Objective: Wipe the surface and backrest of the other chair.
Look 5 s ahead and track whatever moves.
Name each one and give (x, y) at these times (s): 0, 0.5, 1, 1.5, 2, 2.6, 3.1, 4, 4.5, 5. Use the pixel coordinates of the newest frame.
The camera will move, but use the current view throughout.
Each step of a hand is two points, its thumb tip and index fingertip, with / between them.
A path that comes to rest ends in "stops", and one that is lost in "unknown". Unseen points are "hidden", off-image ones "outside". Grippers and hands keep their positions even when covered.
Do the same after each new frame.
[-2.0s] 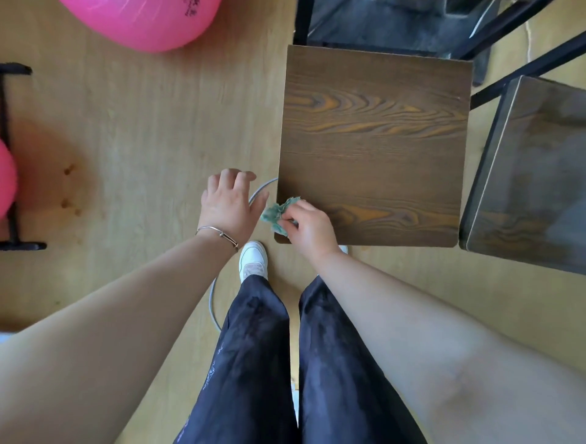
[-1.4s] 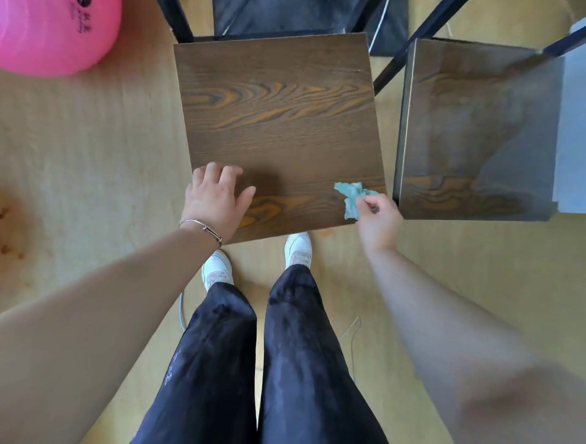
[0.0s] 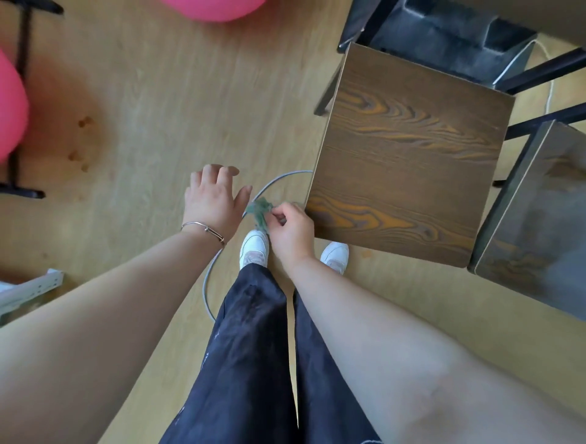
teal striped cleaning cloth: (259, 212) (404, 156) (415, 159) (419, 171) (431, 165) (424, 162) (450, 158) (456, 171) (434, 174) (465, 186)
left hand: (246, 185)/(231, 173) (345, 166)/(328, 153) (381, 165)/(363, 151) (401, 167)/(383, 153) (397, 170)/(381, 154) (392, 174)/(377, 158) (403, 178)/(390, 162) (434, 164)/(430, 165) (400, 192)/(405, 176) (440, 154)/(445, 154)
right hand: (270, 216)/(272, 219) (411, 168)/(418, 152) (427, 172)/(425, 167) (449, 167)/(447, 168) (439, 178)/(443, 177) (407, 179)/(419, 176) (473, 172)/(469, 171) (476, 185)/(468, 183) (459, 203)/(460, 192) (504, 177)/(497, 179)

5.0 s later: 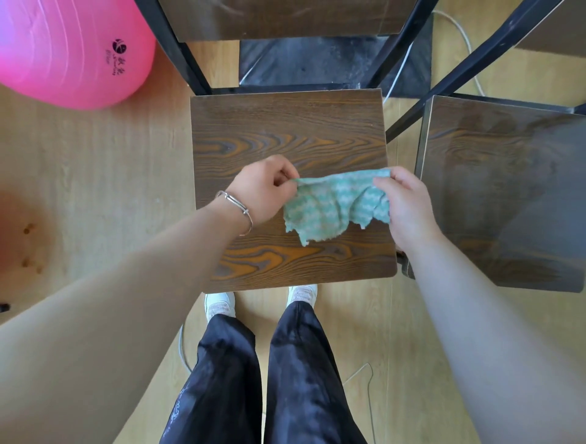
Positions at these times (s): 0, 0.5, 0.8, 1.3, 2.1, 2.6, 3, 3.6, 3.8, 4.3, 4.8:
teal striped cleaning cloth: (335, 202) (311, 188) (293, 187) (286, 180) outside (168, 50) outside (187, 11) outside outside (285, 19)
left hand: (292, 181)/(297, 179) (240, 193)/(235, 171) (217, 196)/(214, 178) (190, 189)/(181, 170) outside (58, 85)/(43, 53) (76, 66)/(57, 32) (105, 17)/outside (116, 6)/outside (165, 44)/outside (197, 41)/outside
right hand: (375, 180)/(371, 183) (343, 179)/(341, 176) (301, 183)/(298, 180) (289, 185)/(286, 181) outside (170, 63)/(171, 72) outside (206, 37)/(203, 29) outside (248, 12)/(251, 15) (294, 53)/(292, 38)

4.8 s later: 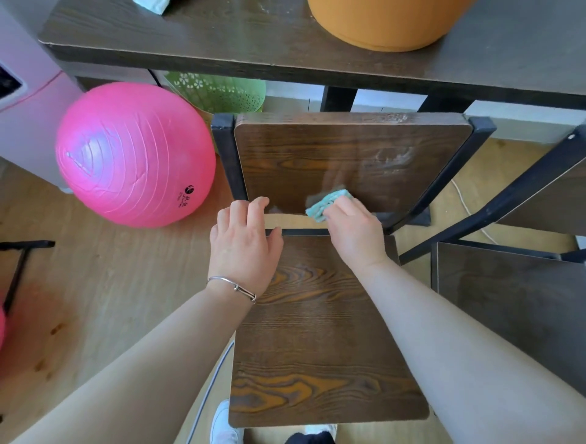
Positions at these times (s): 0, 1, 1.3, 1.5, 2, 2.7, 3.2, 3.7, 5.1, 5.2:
teal striped cleaning cloth: (326, 204) (394, 145) (381, 203) (440, 140) (419, 178) (403, 220) (307, 170) (271, 211) (191, 99) (204, 107)
left hand: (273, 229)/(261, 203) (316, 224)/(305, 192) (323, 225)/(314, 194) (337, 228)/(325, 199) (346, 234)/(336, 207) (315, 253)/(303, 229) (264, 260)/(252, 240) (233, 269)/(223, 247) (218, 258)/(207, 230) (214, 261)/(202, 230)
right hand: (331, 224)/(331, 216) (397, 157)/(395, 164) (384, 211)/(383, 210) (432, 146)/(443, 149) (414, 185)/(419, 190) (400, 224)/(405, 225) (304, 171)/(311, 179) (266, 222)/(273, 218) (193, 115)/(195, 85) (198, 109)/(213, 105)

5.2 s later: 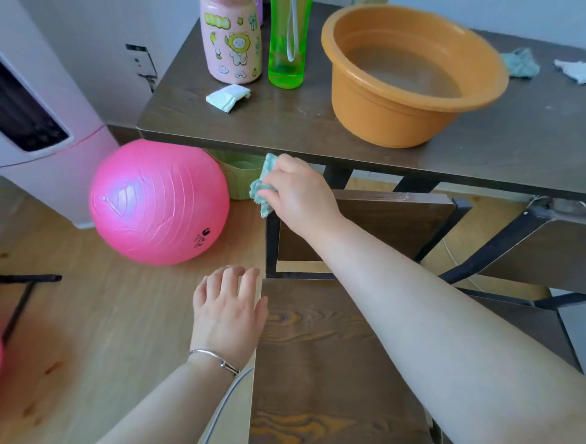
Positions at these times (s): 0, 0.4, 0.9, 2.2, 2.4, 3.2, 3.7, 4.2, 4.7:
teal striped cleaning cloth: (265, 185) (292, 188) (408, 195) (459, 229) (432, 243) (387, 280) (382, 288) (360, 362) (385, 300)
left hand: (259, 303)/(251, 276) (269, 301)/(261, 277) (329, 275)/(321, 249) (365, 284)/(357, 260) (350, 292)/(341, 272) (319, 313)/(311, 295) (316, 316)/(308, 297) (293, 350)/(287, 330) (293, 338)/(286, 318)
right hand: (262, 186)/(270, 183) (294, 185)/(305, 194) (409, 189)/(415, 197) (461, 232)/(466, 233) (432, 246)/(435, 247) (389, 280)/(390, 284) (384, 284)/(387, 286) (363, 357)/(364, 360) (391, 294)/(393, 300)

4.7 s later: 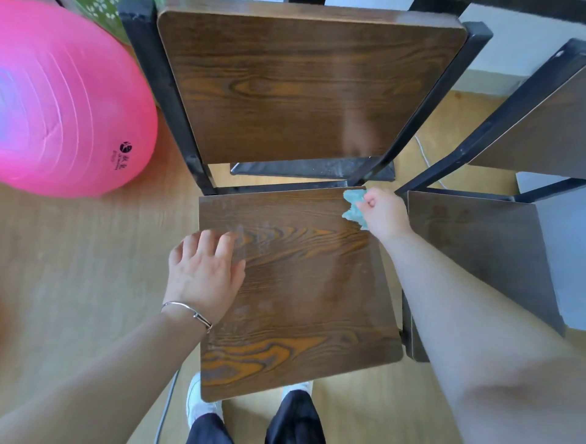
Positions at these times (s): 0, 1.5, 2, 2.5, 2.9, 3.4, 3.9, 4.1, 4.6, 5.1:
teal striped cleaning cloth: (355, 208) (376, 313) (366, 347) (234, 369) (347, 294) (212, 353) (343, 330) (312, 343) (182, 395) (357, 272)
left hand: (239, 263)/(228, 240) (302, 318)/(294, 291) (260, 335)/(254, 306) (204, 347)/(195, 320) (209, 340)/(199, 315) (174, 345)/(165, 318) (196, 352)/(189, 326) (183, 361)/(176, 334) (127, 377)/(119, 347) (167, 329)/(160, 301)
right hand: (362, 200)/(365, 208) (381, 312)/(390, 316) (372, 347)/(374, 351) (242, 370)/(244, 372) (355, 289)/(358, 292) (221, 352)/(221, 348) (349, 326)/(352, 329) (318, 343)/(321, 346) (194, 396)/(195, 398) (367, 266)/(370, 266)

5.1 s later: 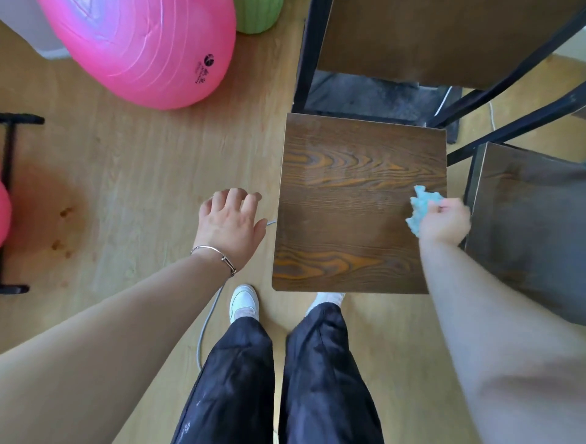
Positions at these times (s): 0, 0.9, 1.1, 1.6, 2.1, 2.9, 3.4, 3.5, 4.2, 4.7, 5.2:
teal striped cleaning cloth: (422, 209) (274, 282) (290, 269) (429, 171) (309, 168) (454, 152) (331, 128) (298, 126) (278, 232) (321, 139) (305, 237)
left hand: (262, 217)/(255, 195) (248, 242)/(236, 220) (267, 239)/(256, 218) (329, 193)/(316, 178) (276, 185)/(263, 169) (348, 157)/(335, 143) (293, 172)/(279, 159) (281, 172)/(268, 158) (254, 209)/(242, 192) (264, 198)/(253, 180) (279, 204)/(267, 187)
right hand: (435, 203)/(437, 206) (283, 284)/(283, 281) (300, 265)/(301, 268) (439, 164)/(437, 169) (316, 161)/(317, 164) (469, 144)/(466, 147) (333, 126)/(333, 130) (302, 123)/(302, 127) (284, 236)/(284, 237) (328, 127)/(328, 133) (312, 236)/(310, 234)

